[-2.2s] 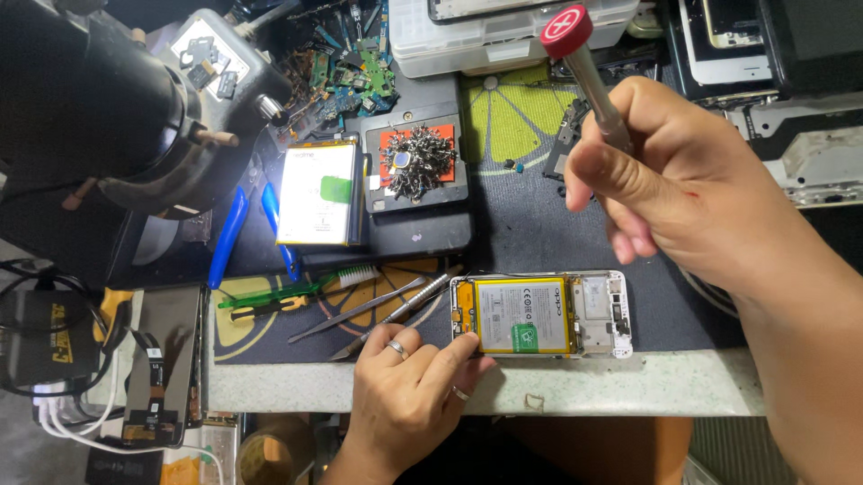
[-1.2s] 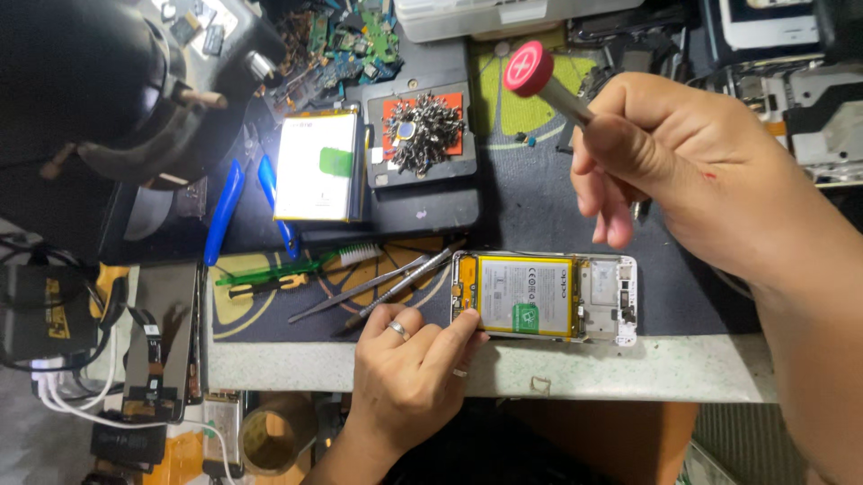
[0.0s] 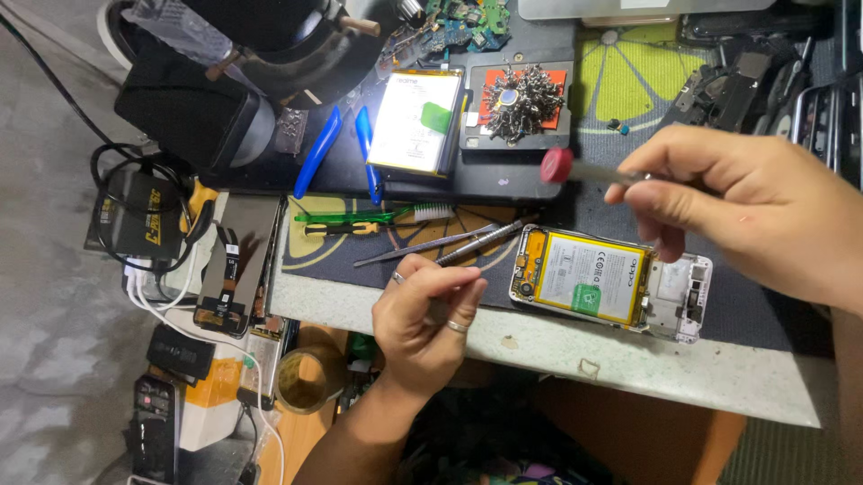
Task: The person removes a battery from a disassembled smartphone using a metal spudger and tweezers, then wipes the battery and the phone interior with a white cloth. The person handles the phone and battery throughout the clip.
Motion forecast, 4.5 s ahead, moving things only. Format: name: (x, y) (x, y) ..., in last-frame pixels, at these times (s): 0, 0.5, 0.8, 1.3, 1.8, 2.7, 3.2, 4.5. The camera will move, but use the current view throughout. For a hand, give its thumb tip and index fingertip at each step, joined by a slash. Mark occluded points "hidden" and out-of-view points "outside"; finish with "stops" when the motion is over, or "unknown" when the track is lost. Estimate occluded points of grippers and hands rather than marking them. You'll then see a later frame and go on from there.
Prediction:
red-capped screwdriver: (620, 176) (706, 74) (655, 136) (602, 127) (581, 99) stops
opened white smartphone frame: (610, 283) (611, 288) (608, 286) (600, 287) (606, 287) (588, 269) (598, 273) (597, 274)
left hand: (485, 280)/(472, 267) (517, 314)/(521, 291) (516, 311)/(523, 291) (512, 321)/(519, 293) (510, 328)/(518, 299) (529, 303)/(534, 281) (529, 302)/(531, 282) (519, 308)/(530, 284)
right hand: (634, 193)/(617, 196) (736, 89)/(733, 58) (673, 149)/(667, 123) (602, 181)/(612, 139) (572, 176)/(585, 104) (597, 296)/(581, 272) (604, 284)/(573, 260) (605, 275)/(582, 259)

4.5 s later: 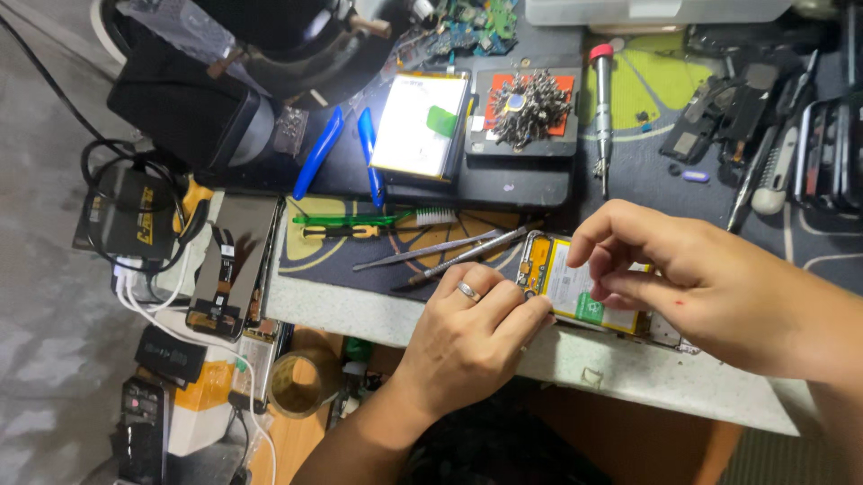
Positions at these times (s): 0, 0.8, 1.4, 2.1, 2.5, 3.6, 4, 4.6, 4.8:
opened white smartphone frame: (608, 290) (591, 275) (597, 281) (601, 280) stops
metal craft knife: (467, 256) (467, 256) (467, 256) (490, 361) (518, 369) (528, 369) (528, 370) (539, 365) (521, 371)
left hand: (531, 325)/(543, 301) (405, 251)/(401, 234) (386, 298)/(403, 261) (514, 350)/(518, 342) (537, 359)/(543, 344) (557, 354)/(541, 350) (554, 360)/(544, 351) (545, 377)/(554, 360) (540, 368)/(533, 354)
right hand: (617, 291)/(593, 274) (599, 310)/(592, 287) (591, 298)/(575, 224) (601, 334)/(566, 228) (610, 334)/(563, 235) (613, 337)/(565, 235) (612, 337)/(564, 235) (600, 302)/(559, 277) (620, 309)/(589, 290)

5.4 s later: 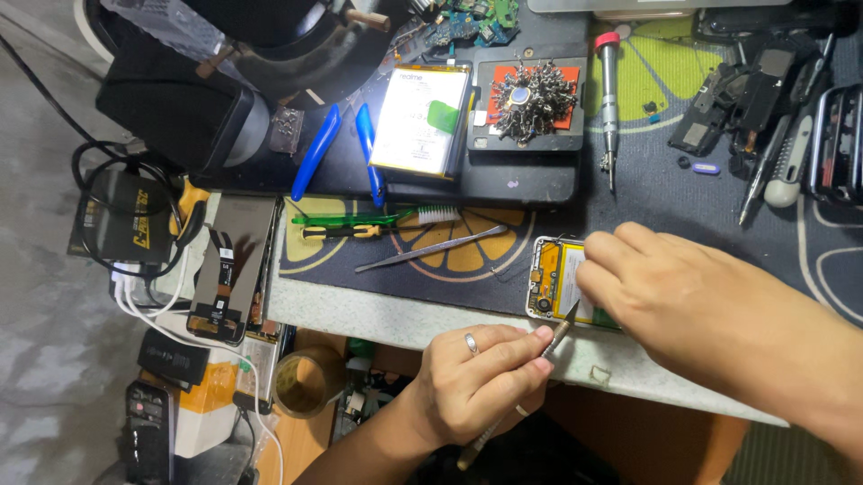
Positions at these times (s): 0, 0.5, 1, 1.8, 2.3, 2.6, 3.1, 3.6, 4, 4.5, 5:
opened white smartphone frame: (607, 287) (613, 289) (605, 287) (610, 289) (612, 289) (618, 290) (614, 288) (616, 290) (627, 292) (612, 289) (609, 289)
right hand: (635, 310)/(606, 287) (632, 316)/(596, 294) (644, 314)/(619, 291) (639, 316)/(633, 308) (647, 332)/(615, 305) (608, 308)/(596, 273) (621, 304)/(605, 281) (632, 314)/(605, 289) (616, 305)/(609, 269) (635, 322)/(619, 311) (625, 337)/(621, 318)

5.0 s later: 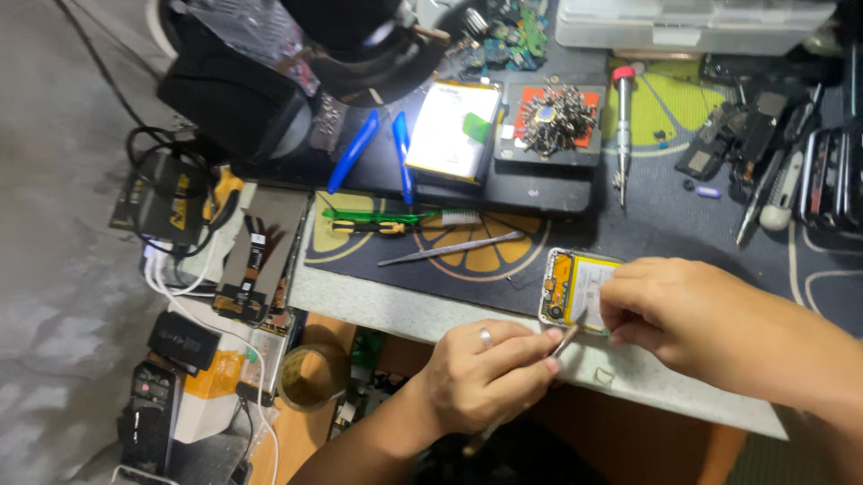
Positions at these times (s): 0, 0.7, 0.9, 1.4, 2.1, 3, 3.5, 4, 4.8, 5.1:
opened white smartphone frame: (614, 299) (614, 297) (611, 302) (615, 299) (608, 289) (614, 298) (631, 300) (657, 299) (654, 307) (650, 304)
yellow-edged phone battery with green tab: (591, 292) (591, 292) (591, 292) (591, 292) (591, 292) (591, 292) (591, 292) (591, 292) (637, 296) (634, 297)
metal craft knife: (527, 381) (457, 288) (477, 267) stops
left hand: (546, 372)/(549, 359) (451, 312)/(479, 301) (452, 292)/(477, 268) (508, 344)/(527, 311) (558, 325)/(576, 303) (574, 349)/(589, 315) (600, 332)/(599, 312) (611, 330)/(622, 317) (621, 328)/(614, 327) (619, 323)/(606, 323)
right hand: (627, 344)/(623, 326) (613, 339)/(603, 301) (608, 334)/(596, 295) (598, 327)/(574, 270) (594, 326)/(578, 267) (600, 318)/(590, 252) (611, 325)/(583, 256) (641, 331)/(665, 296) (639, 348)/(648, 343) (650, 367)/(646, 338)

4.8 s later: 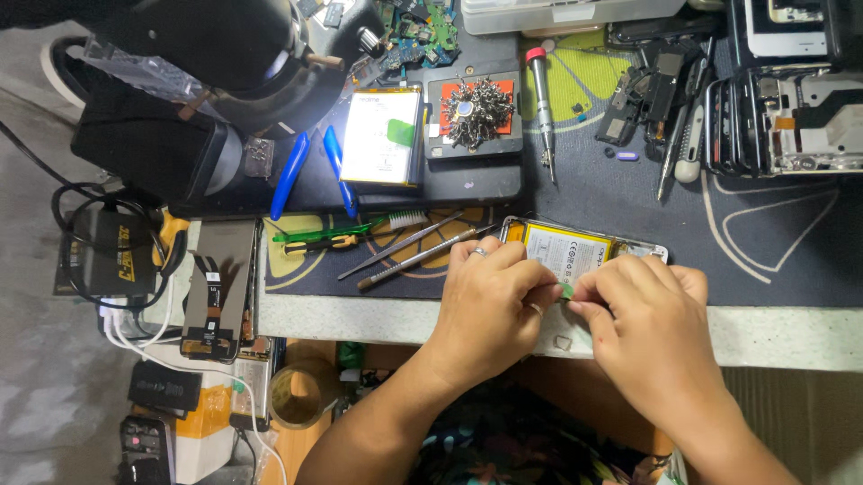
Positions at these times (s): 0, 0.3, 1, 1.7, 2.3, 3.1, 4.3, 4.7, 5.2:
opened white smartphone frame: (583, 264) (579, 263) (584, 261) (582, 261) (585, 259) (593, 266) (685, 82) (663, 83) (639, 115)
yellow-edged phone battery with green tab: (566, 257) (562, 259) (565, 261) (564, 261) (565, 257) (585, 264) (655, 116) (637, 114) (616, 140)
left hand: (556, 290)/(549, 290) (554, 285)/(542, 287) (531, 276)/(539, 268) (521, 308)/(533, 282) (522, 311)/(535, 282) (554, 300)/(556, 287) (659, 233)/(646, 213) (644, 203)/(616, 202) (643, 244)/(588, 218)
right hand: (578, 305)/(584, 298) (593, 321)/(581, 295) (590, 334)/(584, 301) (587, 330)/(576, 299) (594, 322)/(583, 299) (585, 320)/(594, 315) (651, 176)/(649, 36) (733, 131)/(576, 120) (716, 160)/(576, 153)

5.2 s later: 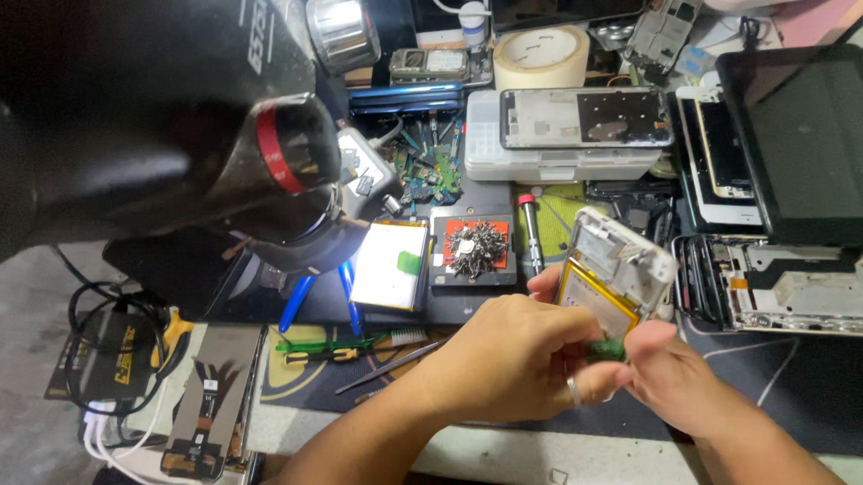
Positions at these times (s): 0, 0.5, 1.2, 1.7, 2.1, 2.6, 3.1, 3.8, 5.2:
opened white smartphone frame: (611, 286) (597, 306) (592, 317) (593, 319) (626, 300) (650, 285) (660, 278) (664, 272) (612, 304)
yellow-edged phone battery with green tab: (596, 304) (583, 317) (579, 323) (579, 325) (594, 313) (572, 287) (580, 275) (580, 274) (383, 273)
left hand: (621, 389)/(577, 361) (612, 385)/(597, 389) (610, 385)/(590, 393) (608, 383)/(556, 385) (594, 354)/(544, 357) (542, 288)/(535, 257) (545, 273)/(544, 243) (559, 289)/(548, 272) (431, 300)/(413, 312)
right hand: (668, 328)/(564, 298) (596, 326)/(554, 256) (613, 337)/(593, 316) (643, 337)/(557, 289) (685, 279)/(583, 240) (597, 289)/(621, 215) (611, 273)/(639, 208) (607, 274)/(647, 207) (723, 273)/(573, 232)

